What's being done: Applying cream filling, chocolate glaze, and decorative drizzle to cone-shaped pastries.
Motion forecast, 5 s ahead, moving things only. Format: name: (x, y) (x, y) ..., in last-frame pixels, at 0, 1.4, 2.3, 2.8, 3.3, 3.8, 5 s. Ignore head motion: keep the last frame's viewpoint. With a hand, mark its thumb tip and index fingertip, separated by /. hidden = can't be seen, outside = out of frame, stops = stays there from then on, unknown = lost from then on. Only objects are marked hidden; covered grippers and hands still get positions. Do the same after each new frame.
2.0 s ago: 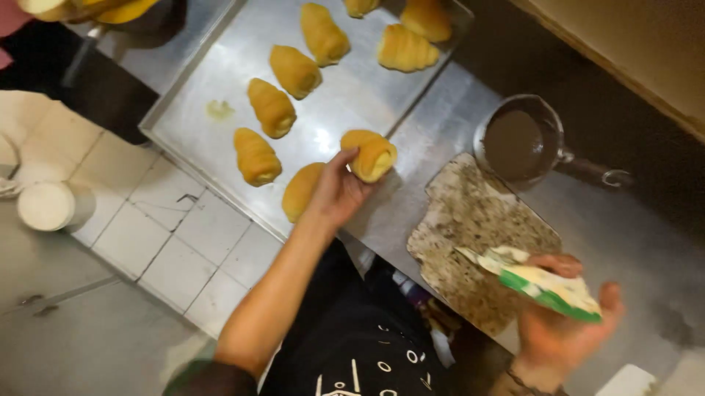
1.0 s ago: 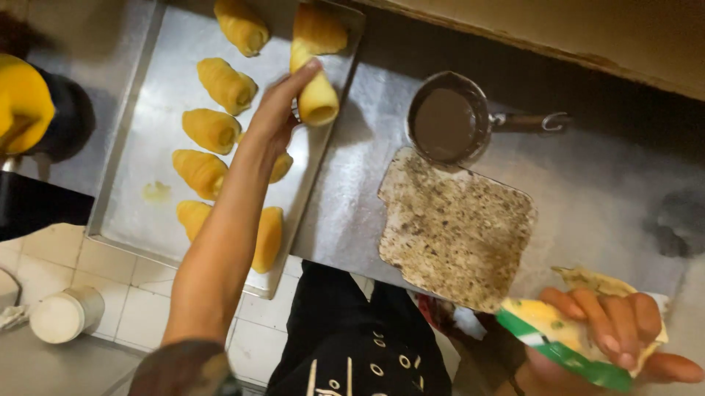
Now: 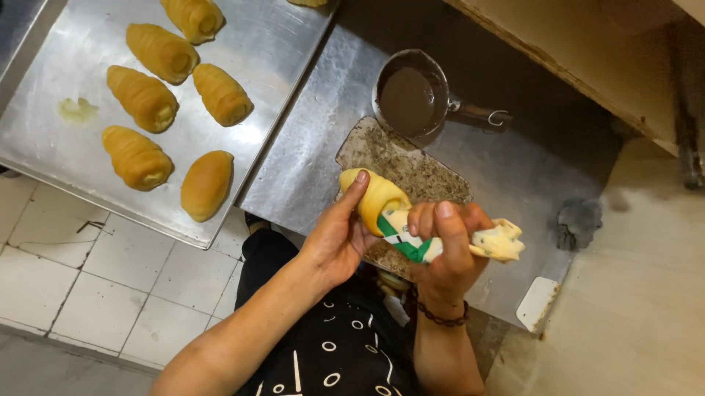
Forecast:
cone-shaped pastry: (377, 199) (213, 18) (213, 18) (213, 18) (213, 18) (213, 18) hidden
cone-shaped pastry: hidden (303, 10) (357, 175) (355, 183) (272, 19) outside hidden
green and white piping bag: (443, 239) (539, 321) (424, 217) (423, 226) (465, 344) (385, 254) (99, 251)
left hand: (362, 176)/(377, 192) (310, 4)/outside (352, 157)/(367, 175) (341, 155)/(365, 175) (283, 17)/(253, 14) (369, 230)/(374, 220) outside/(37, 262)
right hand: (446, 202)/(460, 238) (638, 335)/(587, 338) (422, 185)/(429, 223) (450, 184)/(451, 223) (540, 331)/(515, 348) (428, 297)/(419, 243) (106, 263)/(96, 253)

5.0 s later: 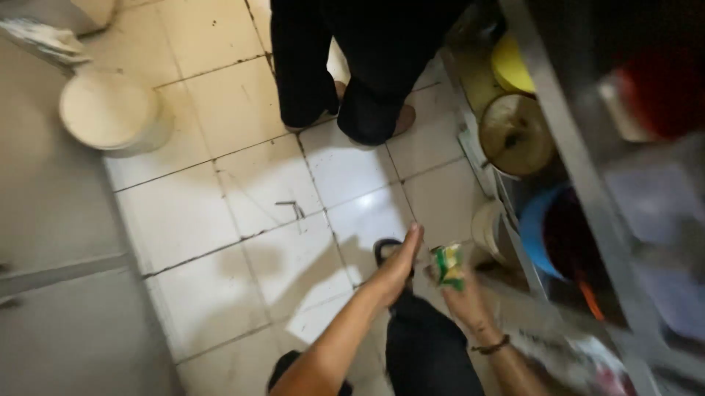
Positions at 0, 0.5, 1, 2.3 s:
green and white piping bag: (448, 266) (517, 246) (558, 170) (566, 115)
red container lid: hidden hidden (511, 85) (548, 116)
left hand: (414, 231)/(421, 232) (471, 83)/(463, 70) (509, 95)/(507, 87) (547, 83)/(526, 66)
right hand: (439, 282)/(442, 264) (531, 254)/(515, 247) (559, 185)/(554, 172) (583, 119)/(585, 134)

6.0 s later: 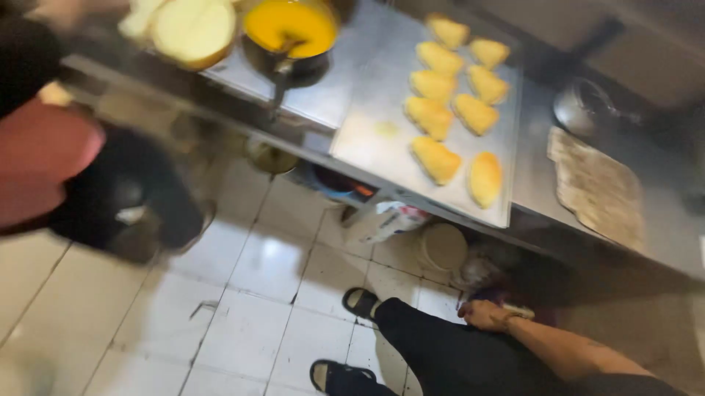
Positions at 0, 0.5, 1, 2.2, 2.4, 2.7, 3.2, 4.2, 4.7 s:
saucepan of chocolate glaze: (584, 109) (584, 109) (584, 109) (584, 109) (584, 109) (582, 113) (590, 114) (600, 195) (600, 195)
sheet of brown paper: hidden hidden hidden (596, 145) (613, 163) (588, 178) (590, 140) (611, 129) (696, 143)
right hand: (467, 319)/(462, 319) (476, 327)/(471, 326) (514, 241)/(506, 237) (632, 163)/(634, 146) (664, 159)/(668, 141) (641, 104)/(650, 85) (658, 116)/(664, 116) (631, 164)/(636, 147) unknown

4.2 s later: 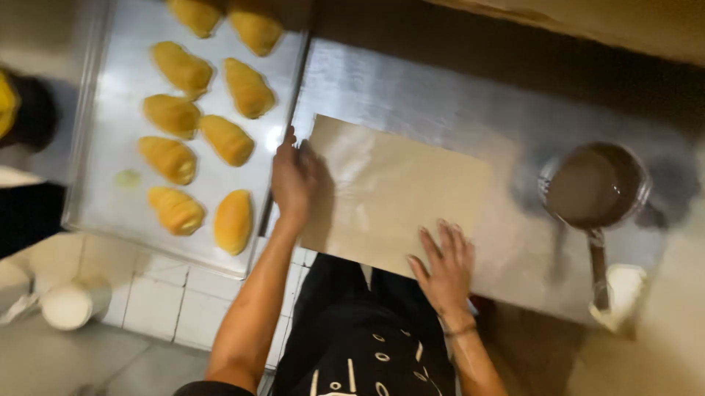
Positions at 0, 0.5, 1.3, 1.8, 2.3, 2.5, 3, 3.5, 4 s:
cone-shaped pastry: (176, 210) (176, 210) (205, 251) (439, 260) (609, 210) (618, 192) (644, 189) (671, 197) (563, 217)
sheet of brown paper: (394, 198) (528, 215) stops
left hand: (308, 163)/(293, 134) (243, 375)/(257, 377) (184, 290)/(190, 235) (537, 336)/(531, 247) (628, 264)/(616, 201) (592, 253)/(578, 197) (578, 250)/(559, 196) (551, 253)/(531, 203) (504, 256)/(497, 222)

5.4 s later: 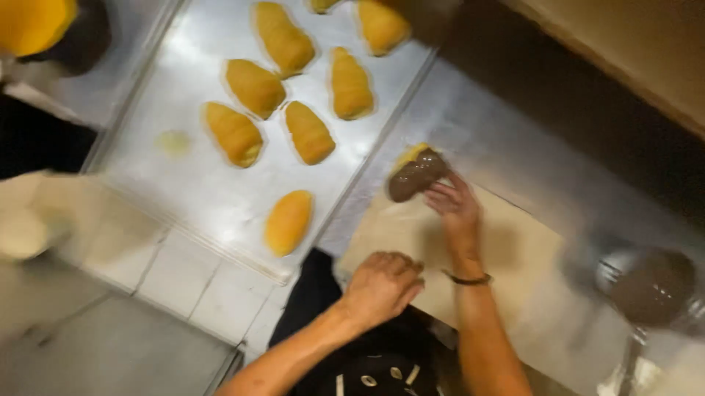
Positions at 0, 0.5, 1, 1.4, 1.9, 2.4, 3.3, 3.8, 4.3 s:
cone-shaped pastry: (310, 133) (310, 133) (310, 133) (310, 133) (310, 133) (310, 133) (310, 133) (310, 133) (413, 160)
cone-shaped pastry: (416, 173) (522, 190) stops
cone-shaped pastry: (233, 134) (253, 119) (506, 248) outside outside outside (567, 208) (554, 212) (554, 212)
left hand: (417, 279)/(412, 266) (258, 147)/(287, 106) (530, 299)/(530, 193) outside (584, 297)/(569, 239) (591, 299)/(569, 239) (547, 311)/(554, 285) (555, 318)/(565, 303) (425, 173)/(432, 160)
right hand: (447, 193)/(455, 170) (490, 241)/(503, 217) (533, 302)/(583, 238) outside outside outside (581, 214)/(587, 207) (600, 240)/(602, 226) (585, 294)/(590, 280)

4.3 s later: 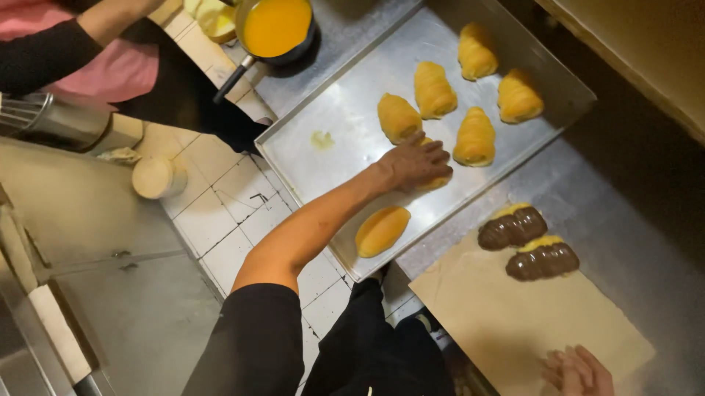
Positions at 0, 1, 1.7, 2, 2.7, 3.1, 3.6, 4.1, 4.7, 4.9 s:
cone-shaped pastry: (432, 171) outside outside outside (613, 345) (557, 290) (608, 315) stops
cone-shaped pastry: (399, 118) (399, 118) (399, 118) (399, 118) (399, 118) (399, 118) (435, 146) outside outside outside
left hand: (434, 181)/(444, 172) outside outside/(594, 354) outside/(593, 355) (496, 364)/(510, 339) (476, 361)/(493, 337) (401, 155)/(447, 132) outside/(590, 364) outside outside
right hand: (569, 366)/(580, 354) outside outside outside (620, 355)/(632, 350) (570, 309)/(589, 308) outside outside outside outside

